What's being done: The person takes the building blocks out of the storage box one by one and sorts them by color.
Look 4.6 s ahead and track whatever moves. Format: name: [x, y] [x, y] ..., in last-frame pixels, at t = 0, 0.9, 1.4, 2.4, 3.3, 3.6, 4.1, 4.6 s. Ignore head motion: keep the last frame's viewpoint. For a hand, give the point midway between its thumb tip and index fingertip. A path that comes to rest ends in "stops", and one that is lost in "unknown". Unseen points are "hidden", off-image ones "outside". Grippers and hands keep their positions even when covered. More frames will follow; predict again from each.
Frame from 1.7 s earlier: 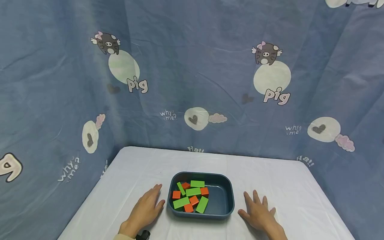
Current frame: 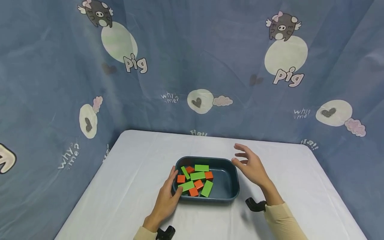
orange cube block: [209, 176] [209, 176] [209, 176] [209, 176] [210, 174] [211, 172] [214, 164] [232, 158]
right hand: [227, 151] [204, 156] [200, 160] [206, 176] [206, 175] [207, 173] [210, 165] [227, 159]

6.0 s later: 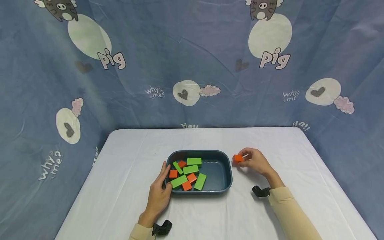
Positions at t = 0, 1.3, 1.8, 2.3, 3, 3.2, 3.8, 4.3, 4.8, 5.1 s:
right hand: [233, 161] [232, 156] [228, 147] [219, 141] [204, 139] [201, 139] [193, 144] [188, 153] [189, 160] [190, 163]

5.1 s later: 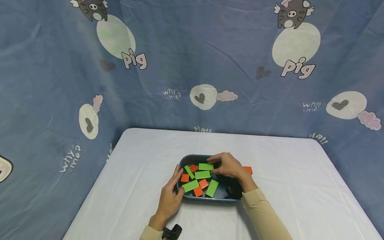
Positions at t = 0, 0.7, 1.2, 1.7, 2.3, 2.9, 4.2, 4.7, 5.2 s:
green rectangular block: [206, 167] [207, 169] [209, 168] [214, 162] [231, 158] [248, 167] [263, 197] [261, 199] [259, 199]
right hand: [203, 167] [204, 169] [205, 168] [210, 162] [228, 158] [245, 167] [259, 196] stops

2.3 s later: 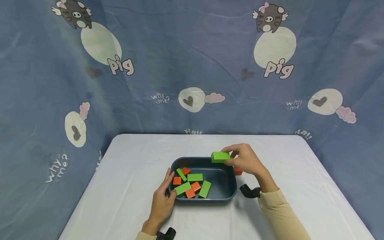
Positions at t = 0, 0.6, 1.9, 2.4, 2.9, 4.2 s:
green rectangular block: [220, 157] [237, 165] [253, 194] [251, 196] stops
right hand: [217, 157] [234, 166] [248, 193] [247, 195] [246, 194] [223, 162]

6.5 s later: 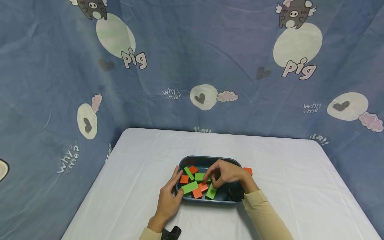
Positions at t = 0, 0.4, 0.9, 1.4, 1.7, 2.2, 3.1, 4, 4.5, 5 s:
green rectangular block: [212, 191] [212, 189] [214, 190] [213, 190] [214, 189] [217, 175] [259, 175] [276, 217] [273, 226] [273, 232]
right hand: [202, 183] [206, 186] [211, 189] [212, 189] [211, 186] [213, 175] [248, 172] [258, 207] [255, 214] [254, 219]

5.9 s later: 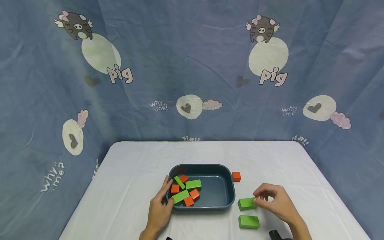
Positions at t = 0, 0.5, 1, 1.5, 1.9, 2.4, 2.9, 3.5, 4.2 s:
right hand: [247, 196] [229, 174] [208, 160] [195, 157] [190, 162] [186, 172] [188, 181] stops

